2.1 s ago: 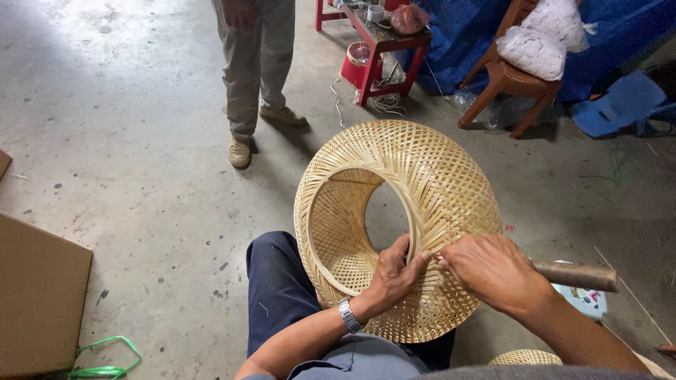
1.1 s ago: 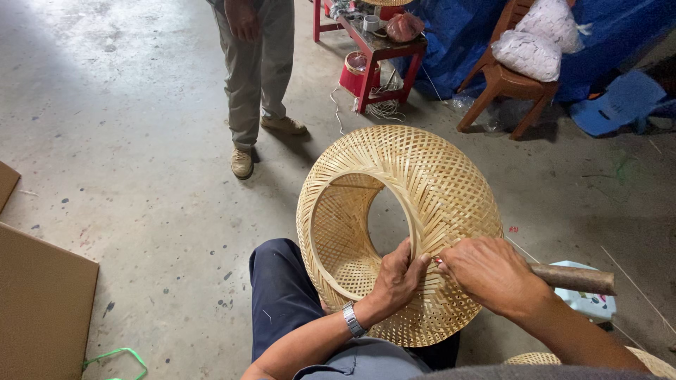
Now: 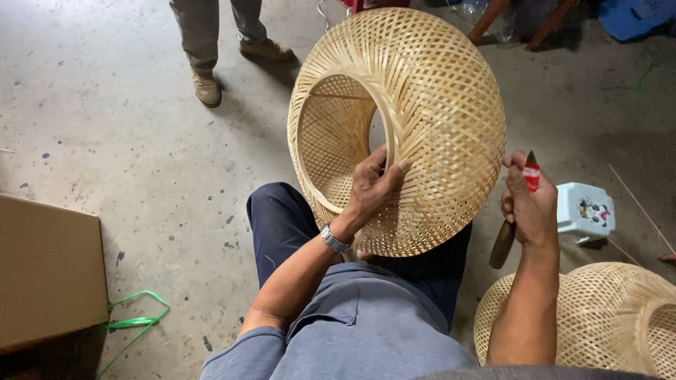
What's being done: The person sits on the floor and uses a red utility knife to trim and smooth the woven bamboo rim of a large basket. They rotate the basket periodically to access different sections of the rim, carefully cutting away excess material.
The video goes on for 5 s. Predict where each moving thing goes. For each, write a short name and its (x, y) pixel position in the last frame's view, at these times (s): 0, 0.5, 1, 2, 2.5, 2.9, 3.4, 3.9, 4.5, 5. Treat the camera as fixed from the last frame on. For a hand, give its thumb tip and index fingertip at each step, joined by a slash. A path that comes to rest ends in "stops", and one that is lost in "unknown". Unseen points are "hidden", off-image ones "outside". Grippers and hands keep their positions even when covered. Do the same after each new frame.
large round woven bamboo basket: (397, 132) (400, 134) (385, 148) (402, 161) (400, 163) (402, 162) (387, 146) (386, 172) stops
knife with red-wrapped blade and wooden handle: (517, 209) (502, 227) (484, 241) (499, 242) (499, 243) (501, 249) (470, 262) (515, 288) (514, 258) (513, 253)
left hand: (405, 163)/(407, 149) (407, 198)/(412, 170) (376, 188)/(388, 164) (390, 193)/(393, 132) (388, 202)/(388, 136) (394, 208)/(390, 141) (393, 175)/(407, 155) (395, 189)/(412, 178) (413, 217)/(422, 178) (415, 218)/(421, 179)
right hand: (512, 170)/(507, 164) (508, 202)/(491, 178) (479, 225)/(481, 185) (482, 212)/(490, 184) (485, 218)/(498, 183) (488, 227)/(504, 188) (451, 238)/(466, 204) (526, 241)/(508, 236) (470, 240)/(479, 217) (446, 236)/(451, 215)

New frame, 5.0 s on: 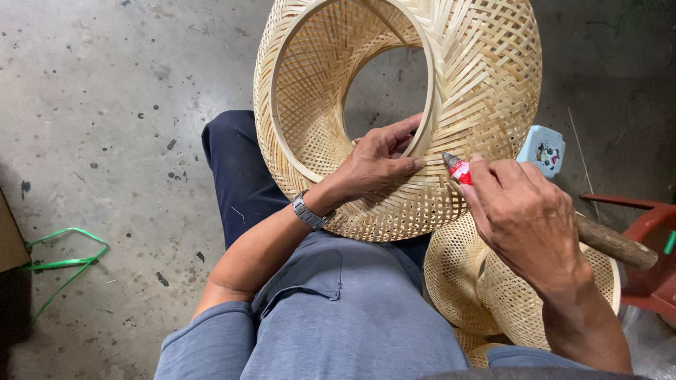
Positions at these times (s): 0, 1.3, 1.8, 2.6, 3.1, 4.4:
knife with red-wrapped blade and wooden handle: (544, 214) (556, 216) (554, 208) (558, 208) (559, 217) (546, 211)
left hand: (424, 163)/(435, 114) (428, 166)/(439, 118) (428, 167)/(438, 117) (427, 166)/(438, 116) (428, 165)/(439, 115) (428, 156)/(428, 144)
right hand: (464, 188)/(475, 164) (462, 186)/(476, 170) (461, 179)/(462, 164) (462, 184)/(466, 172) (468, 182)/(476, 179) (460, 181)/(460, 162)

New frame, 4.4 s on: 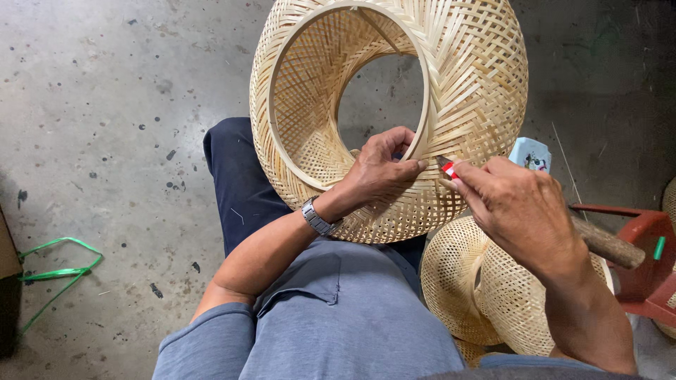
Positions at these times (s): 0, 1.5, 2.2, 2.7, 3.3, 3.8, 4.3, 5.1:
knife with red-wrapped blade and wooden handle: (537, 215) (499, 202) (494, 191) (498, 162) (501, 187) (497, 189) (494, 190) (515, 181)
left hand: (424, 163)/(423, 153) (416, 171)/(427, 148) (418, 170)/(430, 134) (412, 170)/(427, 129) (411, 172)/(420, 134) (407, 141)/(416, 132) (391, 140)/(405, 141) (385, 149)/(403, 144)
right hand: (454, 187)/(454, 169) (441, 183)/(435, 157) (443, 175)/(432, 153) (443, 170)/(436, 159) (455, 171)/(466, 136) (456, 177)/(457, 136) (449, 178)/(448, 143) (472, 159)/(492, 123)

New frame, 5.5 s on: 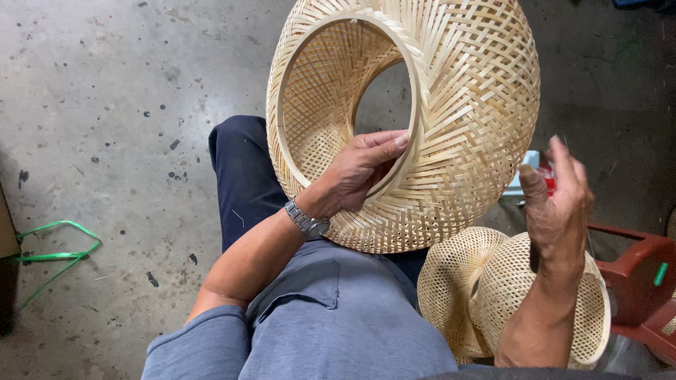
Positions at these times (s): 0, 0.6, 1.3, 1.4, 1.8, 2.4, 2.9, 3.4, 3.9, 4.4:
large round woven bamboo basket: (402, 112) (387, 100) (383, 99) (383, 99) (377, 90) (398, 97) (400, 92) (403, 95) (410, 97) (390, 81)
knife with red-wrapped blade and wooden handle: (542, 214) (472, 218) (462, 229) (464, 228) (461, 223) (519, 141) (530, 143) (488, 212) (534, 177) (495, 205)
left hand: (399, 138)/(418, 137) (420, 111)/(438, 102) (413, 125)/(429, 121) (413, 123)/(430, 120) (418, 111)/(434, 96) (411, 129)/(429, 117) (409, 125)/(427, 114) (407, 122)/(428, 113) (411, 80)/(429, 90) (427, 113)/(447, 109)
right hand: (527, 181)/(548, 146) (475, 187)/(483, 160) (452, 206)/(463, 179) (457, 202)/(462, 183) (455, 193)/(454, 173) (458, 105)/(531, 63) (464, 108)/(535, 62) (411, 206)/(430, 161) (532, 141)/(534, 101) (484, 171)/(494, 139)

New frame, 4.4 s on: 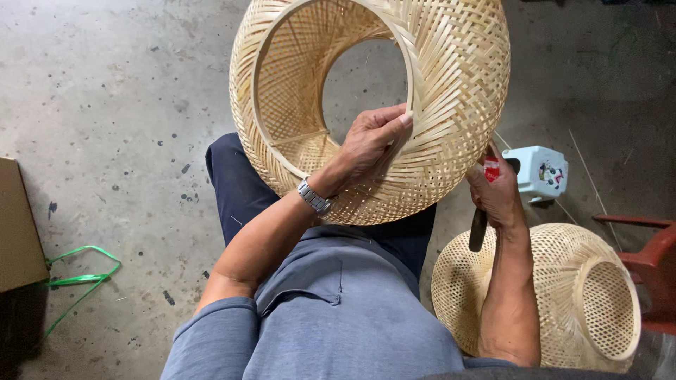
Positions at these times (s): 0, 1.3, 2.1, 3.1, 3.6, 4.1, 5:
large round woven bamboo basket: (370, 90) (379, 103) (383, 111) (374, 94) (368, 92) (377, 93) (366, 98)
knife with red-wrapped blade and wooden handle: (485, 198) (478, 201) (507, 191) (455, 145) (455, 139) (479, 137) (443, 251)
left hand: (405, 115)/(425, 110) (409, 148)/(425, 138) (400, 117)/(418, 114) (401, 175)/(410, 166) (361, 149)/(372, 136) (361, 45)/(384, 40) (361, 69)/(379, 70)
right hand: (469, 166)/(478, 136) (424, 193)/(430, 166) (489, 166)/(504, 120) (397, 126)/(433, 120) (395, 121)/(413, 111) (428, 113)/(446, 109) (463, 211)/(452, 213)

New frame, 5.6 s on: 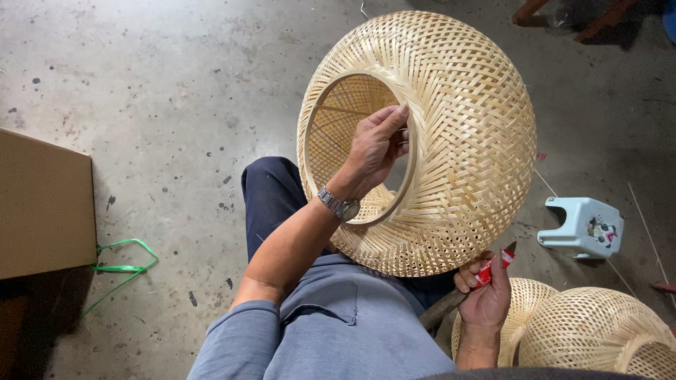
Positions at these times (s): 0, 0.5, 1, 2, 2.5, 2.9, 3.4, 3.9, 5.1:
large round woven bamboo basket: (416, 144) (401, 121) (394, 112) (399, 124) (407, 119) (401, 119) (409, 139) (412, 136) (408, 123)
knife with red-wrapped blade and wooden handle: (468, 287) (485, 270) (466, 248) (449, 266) (449, 267) (447, 269) (475, 182) (489, 177) (527, 213)
left hand: (400, 108)/(412, 113) (413, 125)/(423, 112) (418, 157)/(428, 138) (450, 206)/(456, 186) (451, 197)/(457, 176) (439, 189)/(444, 172) (430, 198)/(438, 184) (394, 124)/(407, 108) (438, 143)/(422, 85)
right hand: (500, 253)/(487, 251) (502, 235)/(493, 229) (478, 214)/(477, 201) (483, 228)/(456, 227) (483, 230)/(457, 225) (483, 229)/(460, 230) (433, 161)/(455, 158) (456, 151)/(467, 149) (506, 187)/(510, 163)

